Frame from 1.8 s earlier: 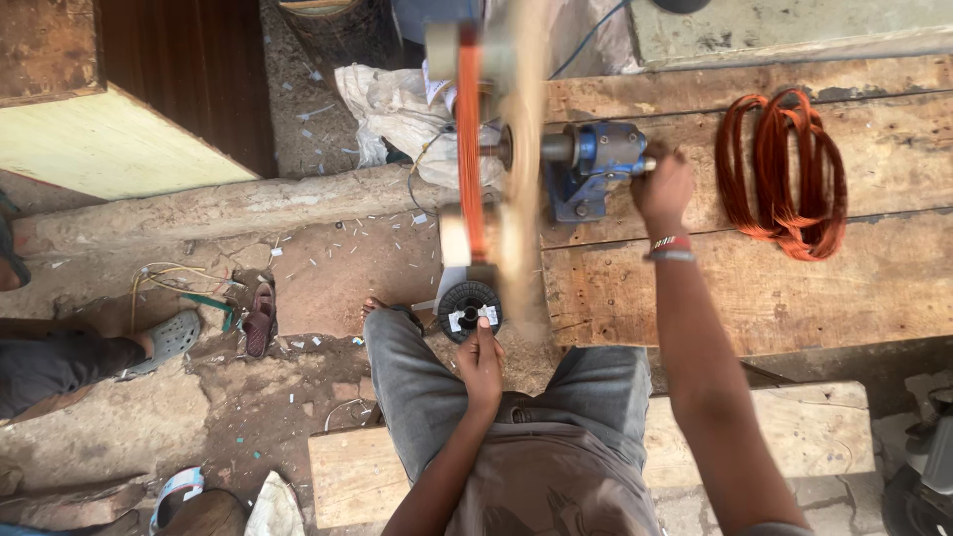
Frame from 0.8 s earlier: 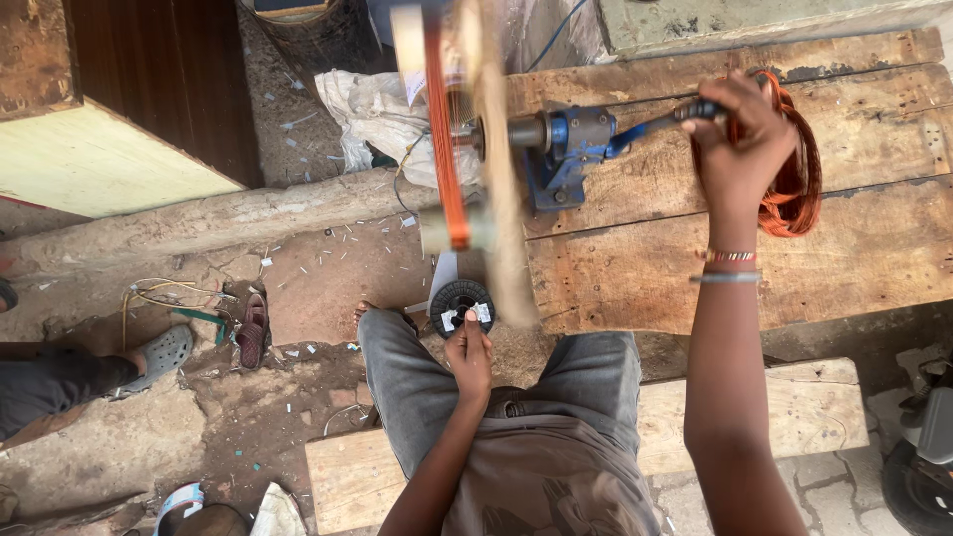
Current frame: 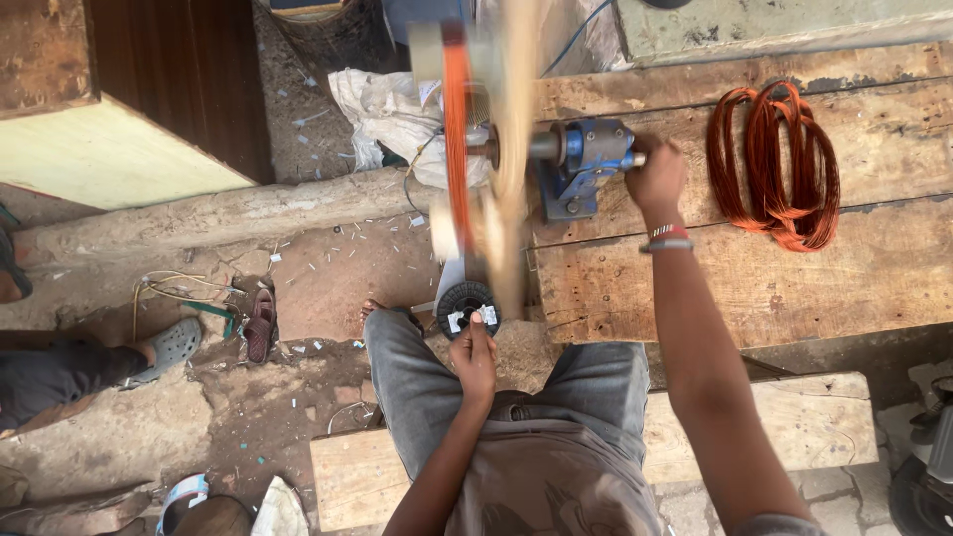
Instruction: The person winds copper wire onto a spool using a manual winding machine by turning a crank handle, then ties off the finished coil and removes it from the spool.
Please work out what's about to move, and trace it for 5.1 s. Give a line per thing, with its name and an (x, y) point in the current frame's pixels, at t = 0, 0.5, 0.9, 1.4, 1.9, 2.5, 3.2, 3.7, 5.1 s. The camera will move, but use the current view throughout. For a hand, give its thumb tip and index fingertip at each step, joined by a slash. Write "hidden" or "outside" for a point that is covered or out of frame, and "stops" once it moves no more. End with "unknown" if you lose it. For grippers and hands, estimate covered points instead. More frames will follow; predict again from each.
blue crank handle with black grip: (637, 149) (645, 246) (682, 174) (652, 61) (633, 177) (664, 220) (652, 70) (640, 175) (624, 187)
wooden winding arm with two spools: (506, 146) (502, 154) (505, 145) (500, 143) (504, 135) (506, 152) (516, 193) (509, 130) (532, 160)
copper wire coil: (456, 137) (464, 144) (453, 133) (454, 144) (468, 125) (463, 143) (467, 184) (456, 141) (470, 161)
left hand: (475, 319)/(489, 351) (474, 322)/(488, 354) (474, 322)/(488, 354) (475, 322)/(488, 355) (472, 324)/(487, 355) (466, 322)/(488, 345) (465, 322)/(485, 352) (479, 300)/(487, 338) (458, 241)/(453, 195)
right hand: (641, 160)/(629, 137) (663, 233)/(656, 225) (717, 161)/(713, 148) (664, 72)/(658, 55) (618, 179)/(630, 181) (692, 215)/(680, 210) (660, 78)/(655, 62) (631, 179)/(634, 158) (627, 202)/(621, 187)

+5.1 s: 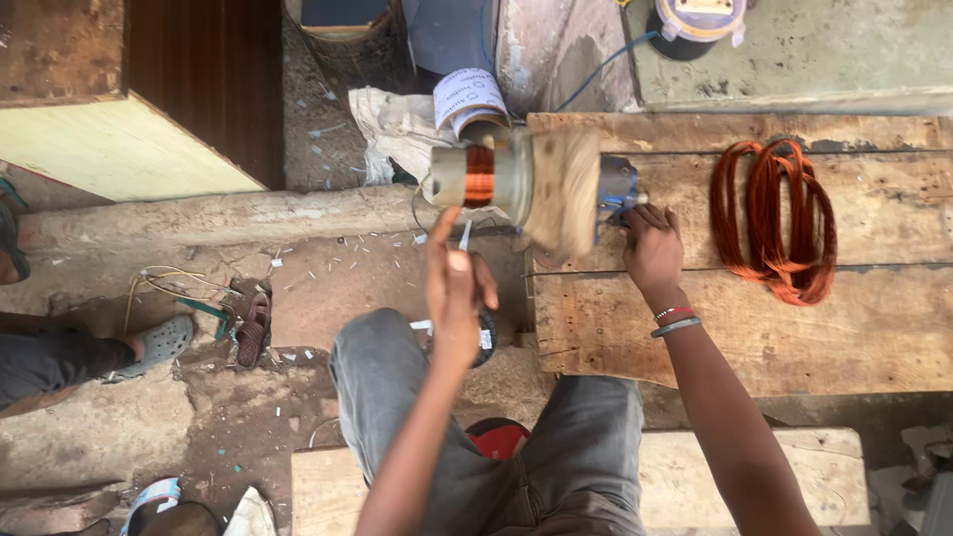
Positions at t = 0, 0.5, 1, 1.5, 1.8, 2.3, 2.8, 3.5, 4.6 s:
blue crank handle with black grip: (625, 217) (621, 220) (620, 224) (622, 210) (636, 254) stops
wooden winding arm with two spools: (539, 182) (533, 133) (520, 188) (533, 127) (525, 127) (538, 150) (530, 165) (514, 185) hidden
copper wire coil: (478, 176) (482, 142) (473, 171) (479, 124) (468, 127) (480, 162) (471, 153) (474, 181) hidden
left hand: (455, 253)/(456, 208) (466, 298)/(496, 320) (476, 301)/(489, 334) (482, 313)/(502, 344) (426, 198)/(417, 132) (500, 192)/(501, 140) (499, 186)/(498, 163) (496, 211)/(501, 188) (447, 208)/(455, 178)
right hand: (629, 232)/(624, 217) (624, 233)/(627, 213) (619, 239)/(629, 218) (618, 246)/(632, 221) (656, 183)/(650, 164) (590, 172)/(574, 154) (591, 54)/(607, 59) (559, 174)/(572, 151) (485, 224)/(491, 212)

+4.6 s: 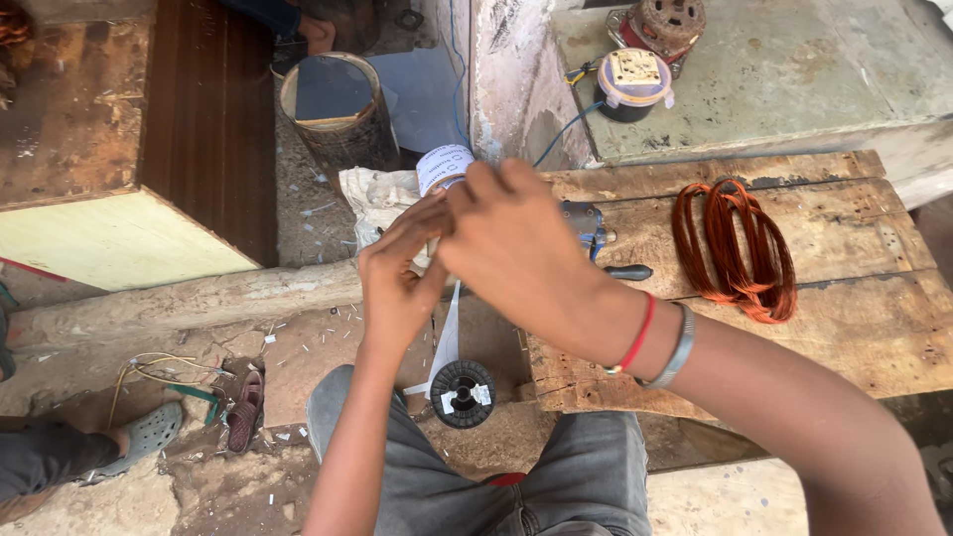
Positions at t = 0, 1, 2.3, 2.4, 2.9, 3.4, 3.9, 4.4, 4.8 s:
wooden winding arm with two spools: hidden (488, 270) (499, 227) (499, 227) (499, 227) (499, 227) (515, 182) stops
copper wire coil: hidden hidden (467, 220) (467, 220) (467, 220) (467, 220) (466, 198) (453, 200) (410, 241)
left hand: (445, 250)/(450, 224) (448, 215)/(443, 203) (499, 252)/(492, 304) (462, 289)/(465, 277) (467, 266)/(473, 262) (456, 231)/(453, 233) (516, 126)/(479, 142) (493, 111)/(452, 137) (358, 120)/(366, 167)
right hand: (481, 254)/(485, 244) (474, 203)/(472, 194) (645, 418)/(617, 410) (611, 437)/(590, 420) (569, 218)/(571, 219) (555, 292)/(549, 259) (469, 264)/(456, 267) (450, 259)/(440, 256) (455, 267)/(440, 265)

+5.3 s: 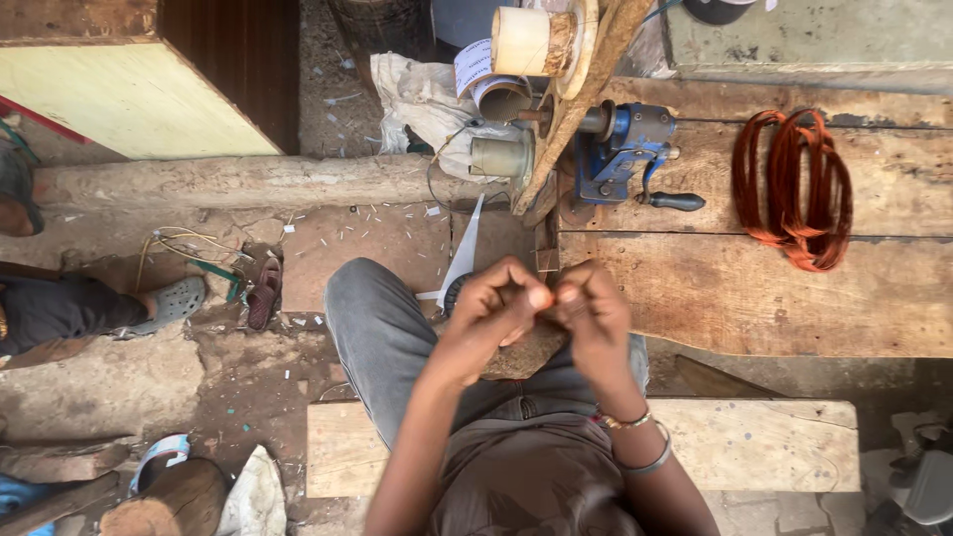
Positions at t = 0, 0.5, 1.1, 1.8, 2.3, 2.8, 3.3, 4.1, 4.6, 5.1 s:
blue crank handle with black grip: (670, 201) (670, 201) (670, 201) (670, 201) (670, 201) (670, 201) (670, 201) (671, 191) (676, 196) (708, 175)
wooden winding arm with two spools: (569, 97) (569, 97) (569, 97) (569, 97) (569, 97) (569, 97) (569, 97) (561, 120) (576, 144) (578, 127)
copper wire coil: (542, 299) (539, 305) (559, 288) (571, 292) (553, 294) (545, 289) (811, 156) hidden hidden hidden
left hand: (529, 284)/(532, 296) (528, 309)/(538, 296) (551, 280)/(562, 261) (535, 279)/(557, 272) (529, 289)/(547, 285) (467, 237)/(471, 214) (522, 243)/(519, 226) (498, 287)/(510, 310) (507, 301)/(513, 327) (512, 301)/(515, 328)
right hand: (555, 291)/(553, 298) (579, 310)/(556, 293) (594, 256)/(594, 262) (581, 261)/(574, 265) (569, 293)/(570, 288) (624, 351)/(616, 347) (806, 223)/(805, 207) (658, 178)/(651, 198) (667, 190)/(668, 211) (733, 136)/(740, 170)

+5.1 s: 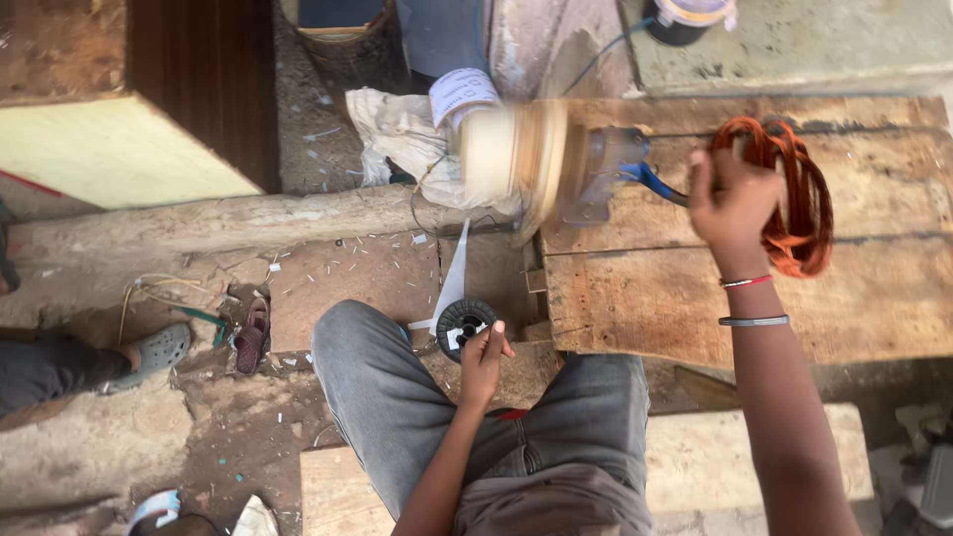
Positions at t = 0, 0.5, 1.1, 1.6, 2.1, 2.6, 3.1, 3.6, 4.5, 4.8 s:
blue crank handle with black grip: (677, 195) (691, 131) (656, 98) (646, 161) (641, 236) (692, 198) (700, 94) (649, 124) (669, 238) (693, 184)
wooden winding arm with two spools: (543, 161) (541, 118) (544, 139) (544, 157) (526, 163) (525, 128) (527, 152) (532, 143) (538, 138) (524, 168)
copper wire coil: hidden hidden hidden hidden (497, 164) (504, 140) (502, 164) (505, 148) (526, 134) (500, 167)
right hand: (700, 151)/(710, 183) (728, 102)/(713, 96) (665, 143)/(673, 78) (645, 197)/(638, 175) (648, 246)/(650, 228) (724, 195)/(716, 192) (715, 98)/(709, 82) (653, 126)/(643, 114) (692, 228)/(685, 225) (733, 173)/(717, 168)

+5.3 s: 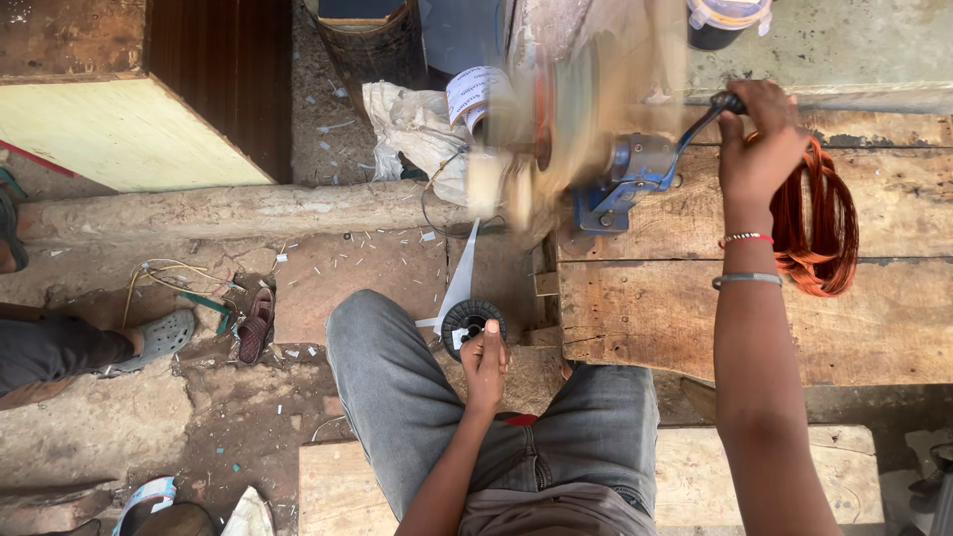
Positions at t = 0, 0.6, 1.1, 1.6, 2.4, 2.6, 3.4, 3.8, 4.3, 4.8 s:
blue crank handle with black grip: (721, 103) (678, 178) (668, 252) (732, 187) (679, 144) (666, 194) (724, 214) (735, 116) (675, 145) (655, 243)
wooden winding arm with two spools: (566, 127) (571, 136) (550, 142) (560, 147) (557, 161) (553, 177) (558, 129) (561, 118) (558, 148) (560, 173)
copper wire coil: (542, 119) (540, 125) (512, 142) (518, 140) (516, 147) (522, 193) (524, 129) (540, 103) (520, 138) (533, 170)
right hand: (726, 115)/(727, 86) (659, 184)/(667, 165) (685, 252)/(676, 244) (770, 184)/(765, 174) (672, 166)/(678, 147) (663, 200)/(665, 193) (754, 217)/(749, 208) (746, 123)/(749, 99) (665, 159)/(669, 129) (671, 256)/(664, 239)

